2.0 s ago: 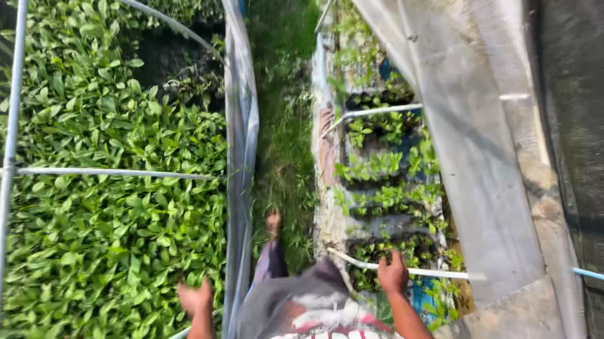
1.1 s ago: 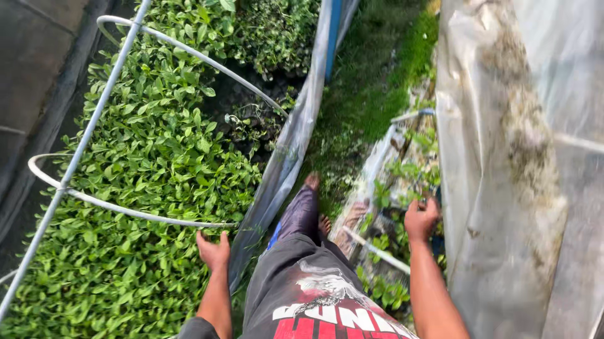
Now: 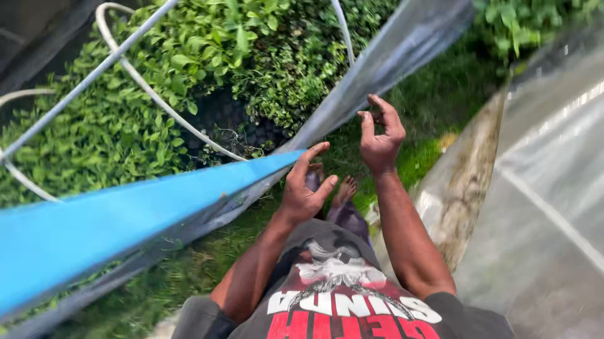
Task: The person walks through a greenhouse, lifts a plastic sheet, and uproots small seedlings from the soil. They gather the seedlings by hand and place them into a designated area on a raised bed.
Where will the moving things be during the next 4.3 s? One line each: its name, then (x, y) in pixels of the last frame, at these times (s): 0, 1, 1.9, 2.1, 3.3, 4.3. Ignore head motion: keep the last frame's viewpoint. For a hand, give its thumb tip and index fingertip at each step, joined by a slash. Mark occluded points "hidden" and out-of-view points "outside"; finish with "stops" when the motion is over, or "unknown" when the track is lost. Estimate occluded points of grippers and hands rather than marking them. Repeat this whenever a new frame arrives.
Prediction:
leafy green weed sprig: hidden hidden (280, 113) (280, 113) (277, 126) (263, 130)
left hand: (334, 177)/(322, 144) (277, 84)/(260, 89) (287, 115)/(275, 119) (284, 117)/(274, 121) (285, 133)/(282, 133) (285, 130)/(283, 132)
right hand: (367, 116)/(372, 99) (296, 59)/(289, 54) (325, 142)/(325, 144) (328, 137)/(327, 141) (284, 122)/(283, 120) (274, 126)/(274, 126)

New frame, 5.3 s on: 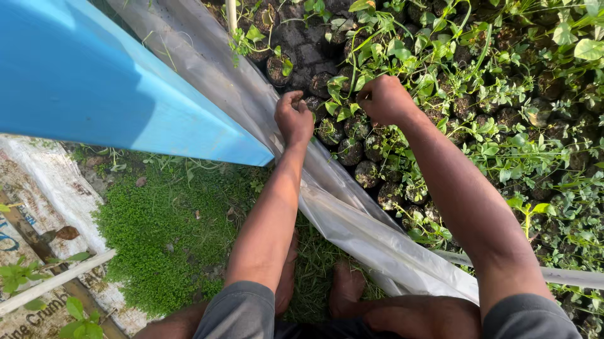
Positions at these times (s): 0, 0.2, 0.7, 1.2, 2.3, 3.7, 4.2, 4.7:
black polybag with seedling: hidden hidden hidden hidden hidden (306, 154) (296, 144) (294, 146)
black polybag with seedling: hidden hidden hidden hidden hidden (332, 181) (319, 177) (318, 178)
left hand: (301, 102)/(300, 94) (301, 96)/(299, 92) (312, 88)/(316, 89) (295, 94)/(293, 85) (282, 91)/(277, 93) (292, 134)/(329, 122) (286, 140)/(317, 126) (281, 143)/(314, 128)
right hand: (366, 103)/(359, 99) (366, 92)/(362, 88) (362, 87)/(361, 81) (335, 91)/(336, 88) (317, 101)/(317, 95) (327, 168)/(332, 165) (331, 94)/(334, 92) (334, 92)/(332, 98)

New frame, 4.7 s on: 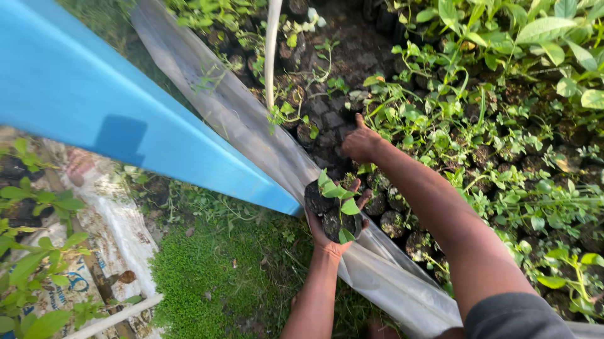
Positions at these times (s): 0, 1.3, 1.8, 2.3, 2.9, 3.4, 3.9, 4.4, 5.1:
black polybag with seedling: (318, 196) (332, 198) (337, 207) (309, 153) (298, 135) (289, 131) (284, 134) (284, 136) (291, 133)
black polybag with seedling: (341, 224) (356, 229) (356, 242) (339, 188) (329, 169) (325, 166) (320, 167) (319, 169) (326, 167)
black polybag of soil: hidden (385, 195) (378, 208) (361, 146) (346, 126) (343, 121) (335, 121) (334, 124) (342, 122)
left hand: (307, 194)/(335, 181) (321, 207)/(360, 184) (324, 211)/(370, 192) (298, 165)/(344, 136) (288, 150)/(327, 117) (282, 147)/(319, 112) (277, 150)/(314, 113) (273, 155)/(320, 114) (285, 147)/(324, 112)
right hand: (356, 150)/(355, 155) (400, 188)/(384, 186) (400, 198)/(394, 198) (376, 184)/(373, 184) (352, 159)/(356, 141) (360, 155)/(358, 151) (353, 150)/(358, 145) (364, 133)/(365, 124) (369, 133)/(367, 129)

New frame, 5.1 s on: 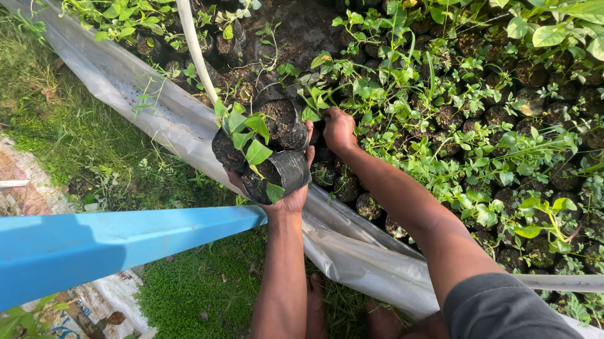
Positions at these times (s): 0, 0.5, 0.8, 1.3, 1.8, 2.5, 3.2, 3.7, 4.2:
black polybag with seedling: (228, 149) (228, 152) (227, 151) (232, 150) (233, 145) (221, 129) (245, 155) (240, 146) (229, 132)
black polybag with seedling: (277, 176) (274, 181) (273, 180) (278, 180) (280, 174) (281, 164) (290, 187) (284, 178) (285, 168)
black polybag of soil: (281, 123) (279, 128) (279, 127) (286, 127) (287, 122) (294, 107) (301, 131) (294, 125) (282, 99)
left hand: (224, 166)/(260, 116) (218, 167)/(254, 119) (220, 167)/(256, 119) (225, 166)/(261, 118) (227, 166)/(265, 114) (220, 159)/(261, 101) (235, 170)/(272, 131) (229, 166)/(263, 129) (217, 159)/(253, 118)
right hand: (328, 118)/(325, 114) (324, 123)/(326, 111) (323, 129)/(329, 112) (330, 126)/(332, 117) (322, 126)/(327, 118) (292, 290)/(277, 259) (315, 133)/(321, 127) (313, 123)/(316, 127) (333, 109)/(338, 102)

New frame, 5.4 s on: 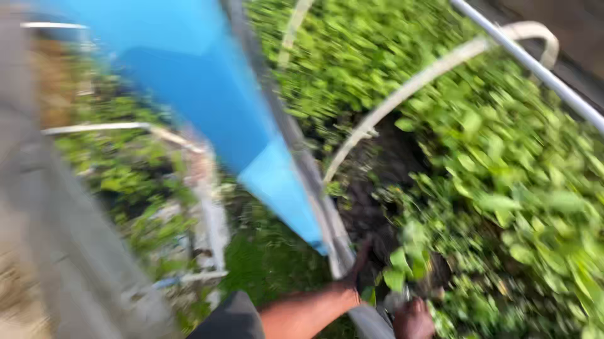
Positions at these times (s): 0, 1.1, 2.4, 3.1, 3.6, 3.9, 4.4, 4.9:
black polybag with seedling: hidden outside outside outside outside outside outside (143, 2)
black polybag with seedling: (396, 278) outside outside outside outside outside outside outside
black polybag of soil: hidden (27, 305) outside outside outside outside outside (130, 8)
pair of seedling polybags: hidden (188, 206) outside outside outside outside (91, 21) (111, 47)
left hand: (364, 222)/(406, 235) outside outside outside outside outside outside (141, 12)/(137, 19)
right hand: (401, 288)/(406, 284) (187, 204)/(202, 194) outside outside outside outside (90, 19)/(90, 22) (108, 47)/(108, 48)

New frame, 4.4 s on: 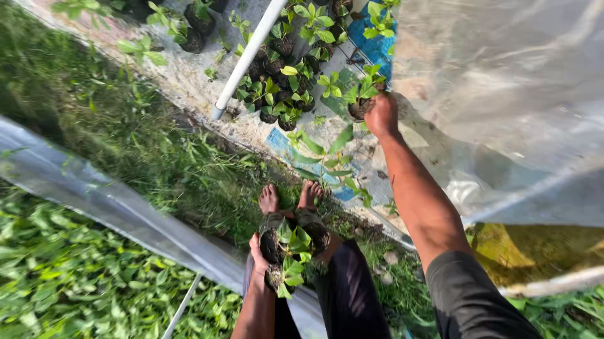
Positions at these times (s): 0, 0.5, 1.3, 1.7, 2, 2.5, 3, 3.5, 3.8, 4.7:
black polybag with seedling: (272, 245) (246, 189) (242, 148) (252, 152) (259, 157) (273, 157) (270, 161) (300, 136) (314, 124) (327, 130)
black polybag with seedling: (283, 275) (270, 211) (266, 169) (274, 172) (280, 178) (289, 179) (285, 183) (311, 159) (320, 148) (321, 161)
black polybag of soil: (312, 235) (290, 165) (279, 135) (287, 141) (292, 148) (304, 152) (305, 156) (368, 78) (366, 60) (364, 78)
pair of seedling polybags: (364, 102) (360, 89) (347, 62) (348, 66) stops
left hand: (254, 231)/(277, 222) (244, 167)/(267, 153) (242, 161)/(264, 132) (251, 163)/(269, 136) (257, 169)/(274, 142) (264, 165)/(292, 145) (262, 171)/(285, 150) (288, 143)/(318, 132) (300, 132)/(329, 125) (313, 136)/(338, 147)
right hand: (375, 105)/(372, 100) (370, 89)/(369, 86) (354, 63)/(354, 62) (353, 66)/(353, 64) (356, 71)/(359, 65) (325, 154)/(323, 148) (313, 150)/(320, 152) (378, 80)/(378, 84) (372, 66)/(373, 71) (332, 150)/(334, 120)

